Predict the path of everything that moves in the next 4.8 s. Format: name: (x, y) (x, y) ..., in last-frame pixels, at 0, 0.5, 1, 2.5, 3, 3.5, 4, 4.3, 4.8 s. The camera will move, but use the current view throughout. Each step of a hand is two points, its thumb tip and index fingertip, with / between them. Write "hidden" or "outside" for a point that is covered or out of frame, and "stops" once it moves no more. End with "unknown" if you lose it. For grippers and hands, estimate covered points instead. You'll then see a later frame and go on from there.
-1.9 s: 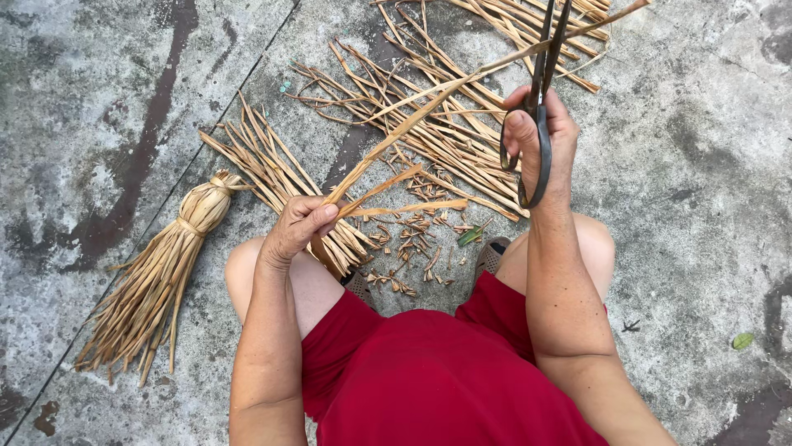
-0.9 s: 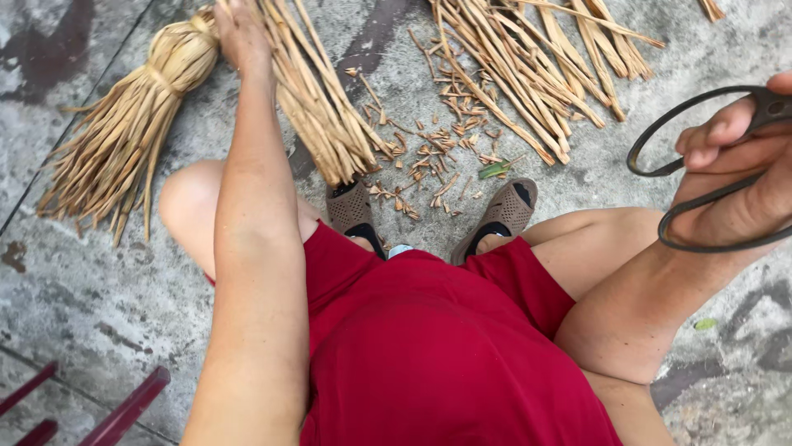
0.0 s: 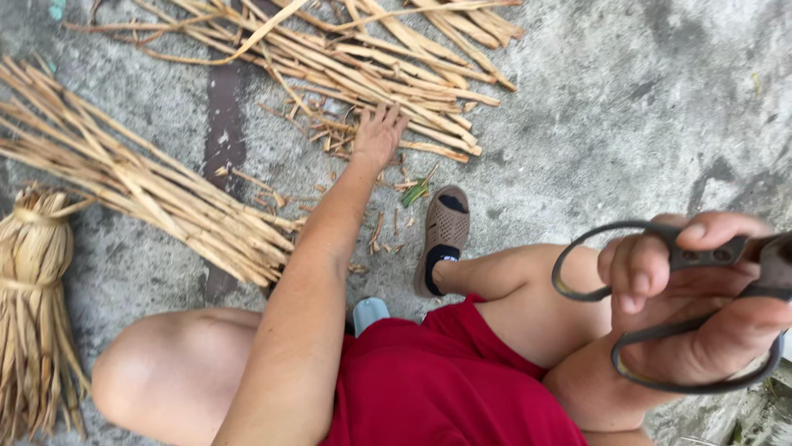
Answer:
black metal scissors: (730, 256) (757, 249) (752, 222) (442, 200) (470, 230) (393, 250) (372, 264) (369, 259) (447, 249)
bunch of thick dried stalks: (371, 118) (377, 122) (416, 111) (374, 272) (367, 287) (324, 260) (330, 268) (329, 264) (334, 250)
left hand: (391, 144)/(410, 104) (402, 130)/(410, 121) (427, 154)/(429, 127) (389, 260)/(401, 217) (391, 282)/(400, 242) (329, 255)/(329, 216) (343, 259)/(340, 236) (338, 255)/(336, 228) (347, 242)/(349, 206)
right hand: (783, 321)/(685, 265) (756, 309)/(672, 254) (652, 240)/(689, 176) (397, 251)/(432, 172) (412, 285)/(454, 200) (354, 312)/(387, 214) (332, 325)/(372, 235) (338, 310)/(360, 244) (380, 281)/(413, 244)

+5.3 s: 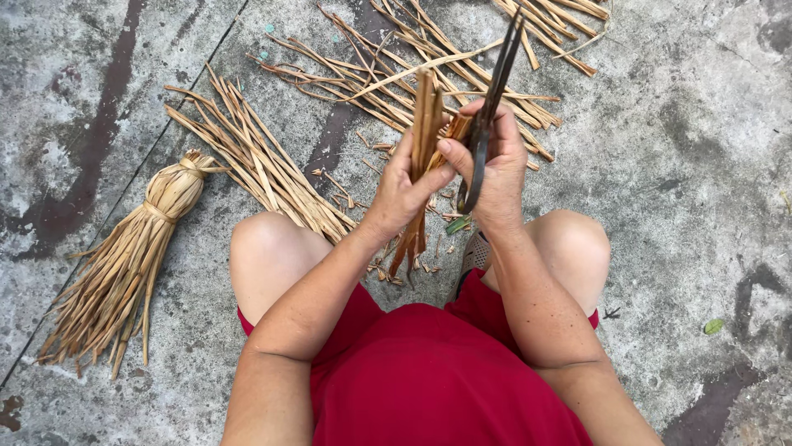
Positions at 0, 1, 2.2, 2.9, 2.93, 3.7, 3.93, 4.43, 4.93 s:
black metal scissors: (485, 119) (442, 139) (480, 121) (475, 130) (477, 127) (458, 133) (433, 140) (429, 145) (567, 108)
bunch of thick dried stalks: (421, 159) (391, 152) (394, 152) (423, 164) (424, 164) (399, 159) (393, 154) (391, 156) (352, 128)
left hand: (451, 167)/(438, 120) (415, 142)/(408, 128) (414, 148)/(417, 133) (445, 159)/(444, 138) (447, 160)/(444, 139) (411, 137)/(409, 127) (403, 133)/(399, 123) (401, 134)/(395, 125) (341, 103)/(356, 101)
right hand: (438, 142)/(466, 112) (404, 182)/(442, 122) (434, 144)/(460, 122) (433, 147)/(463, 115) (434, 146)/(464, 113) (417, 158)/(447, 111) (399, 177)/(432, 122) (398, 173)/(423, 143) (553, 118)/(533, 115)

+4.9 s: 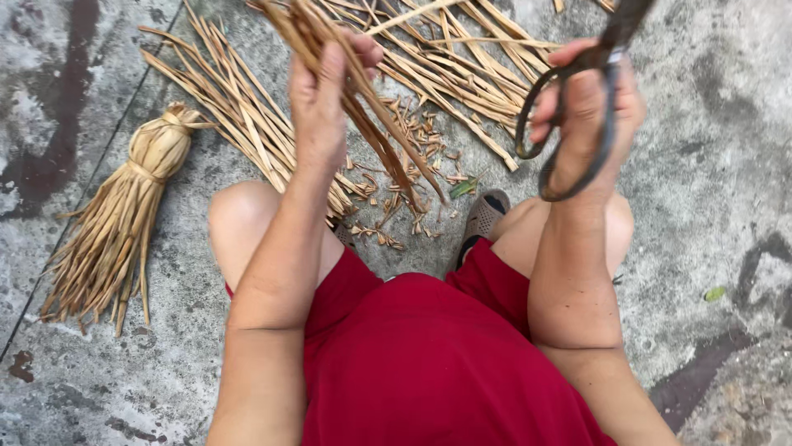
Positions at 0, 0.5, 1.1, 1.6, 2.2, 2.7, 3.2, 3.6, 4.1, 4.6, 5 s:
black metal scissors: (604, 62) (744, 92) (767, 104) (731, 95) (517, 83) (513, 76) (599, 61) (503, 86) (475, 93) (483, 91) (482, 91)
bunch of thick dried stalks: (346, 81) (379, 47) (432, 112) (473, 82) (433, 109) (402, 126) (453, 141) (416, 121) (404, 123) (400, 124) (392, 120)
left hand: (333, 50)/(351, 47) (462, 52)/(455, 52) (469, 127)/(492, 99) (505, 86)/(502, 83) (433, 122)/(434, 106) (412, 127)/(411, 121) (461, 160)/(451, 157) (433, 114)/(430, 96) (439, 122)/(438, 102) (435, 122)/(428, 99) (419, 111)/(419, 96)
right hand: (587, 75)/(560, 70) outside/(717, 92) outside/(711, 108) (724, 100)/(680, 77) (465, 105)/(493, 55) (459, 90)/(490, 39) (505, 95)/(559, 36) (438, 127)/(475, 72) (429, 125)/(466, 66) (431, 122)/(466, 72) (430, 126)/(465, 76)

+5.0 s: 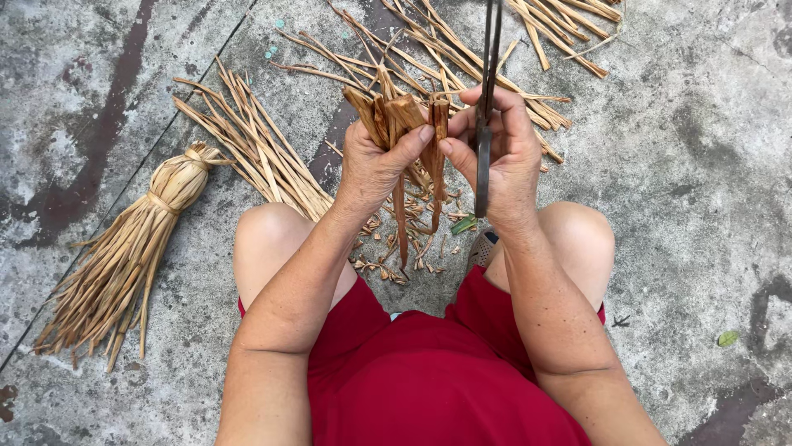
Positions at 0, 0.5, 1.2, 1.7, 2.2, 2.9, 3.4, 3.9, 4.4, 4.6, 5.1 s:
black metal scissors: (484, 111) (481, 118) (434, 129) (432, 132) (456, 111) (457, 118) (454, 124) (457, 111) (435, 132) (453, 117) (430, 131)
bunch of thick dried stalks: (401, 139) (403, 146) (385, 134) (383, 137) (391, 140) (399, 141) (406, 139) (399, 136) (378, 134) stops
left hand: (426, 132)/(426, 119) (433, 142)/(432, 126) (399, 109)/(401, 110) (398, 111)/(400, 110) (412, 118)/(412, 109) (417, 118)/(418, 116) (422, 120)/(438, 117) (403, 115)/(419, 90) (404, 110)/(395, 93) (393, 109)/(393, 85) (398, 112)/(397, 94)
right hand: (437, 144)/(468, 98) (435, 145)/(466, 102) (399, 182)/(437, 110) (395, 174)/(427, 123) (416, 150)/(440, 113) (426, 144)/(457, 103) (428, 141)/(453, 107) (422, 141)/(444, 112) (410, 151)/(435, 119) (409, 152)/(439, 111) (392, 179)/(432, 116)

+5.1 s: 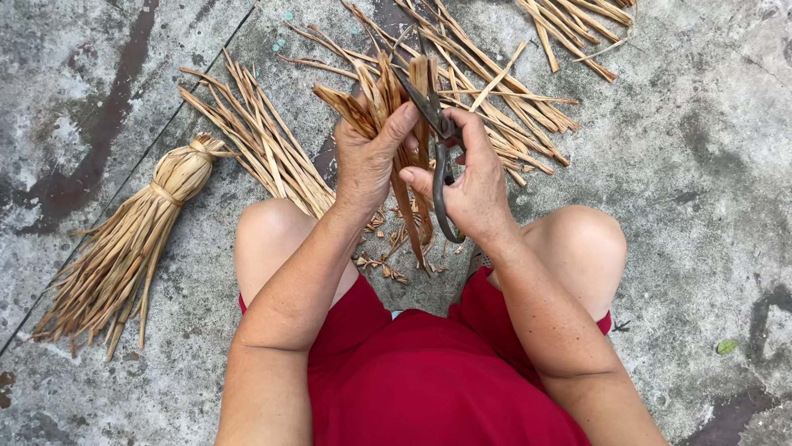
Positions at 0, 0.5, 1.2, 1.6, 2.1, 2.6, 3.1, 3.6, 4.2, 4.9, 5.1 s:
black metal scissors: (442, 130) (444, 129) (444, 126) (469, 116) (457, 118) (551, 180) (422, 255) (500, 146) (414, 163) (513, 126) (481, 149)
bunch of thick dried stalks: (394, 134) (395, 136) (394, 137) (401, 138) (433, 138) (471, 164) (341, 118) (328, 110) (357, 132) (320, 135) (308, 129)
left hand: (410, 111)/(409, 92) (411, 110)/(414, 101) (416, 114)/(419, 115) (417, 114)/(422, 100) (450, 141)/(431, 81) (406, 104)/(462, 132) (305, 19)/outside (332, 51)/(342, 29) (387, 100)/(385, 73) (340, 97)/(360, 75) (313, 102)/(334, 79)
right hand: (402, 177)/(444, 116) (400, 174)/(447, 117) (405, 166)/(444, 120) (429, 142)/(454, 109) (429, 141)/(449, 107) (477, 184)/(500, 146) (411, 266)/(403, 252) (487, 207)/(494, 131) (410, 209)/(422, 152) (490, 161)/(501, 109) (465, 185)/(472, 124)

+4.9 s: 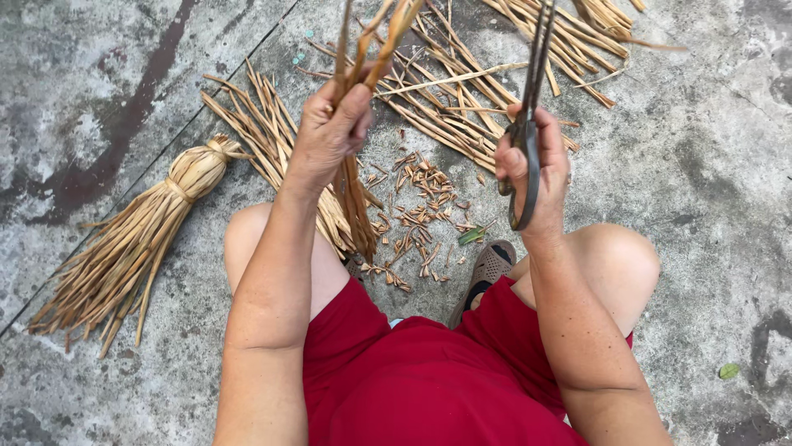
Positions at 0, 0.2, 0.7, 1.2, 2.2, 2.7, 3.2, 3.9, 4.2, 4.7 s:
black metal scissors: (526, 121) (495, 142) (526, 122) (500, 138) (549, 130) (542, 117) (456, 162) (560, 121) (595, 149) (683, 220)
bunch of thick dried stalks: (344, 124) (334, 116) (331, 124) (323, 133) (366, 157) (334, 141) (430, 179) hidden hidden hidden
left hand: (367, 88)/(385, 71) (342, 90)/(361, 74) (340, 113)/(359, 99) (323, 130)/(355, 129) (384, 162)/(394, 167) (344, 92)/(367, 99) (400, 132)/(402, 113) unknown
right hand: (504, 151)/(513, 109) (480, 173)/(486, 122) (521, 153)/(505, 120) (492, 166)/(483, 125) (508, 152)/(530, 120) (483, 148)/(510, 114) (413, 168)/(428, 139) (564, 121)/(556, 111) (612, 149)/(596, 144) (728, 209)/(696, 211)

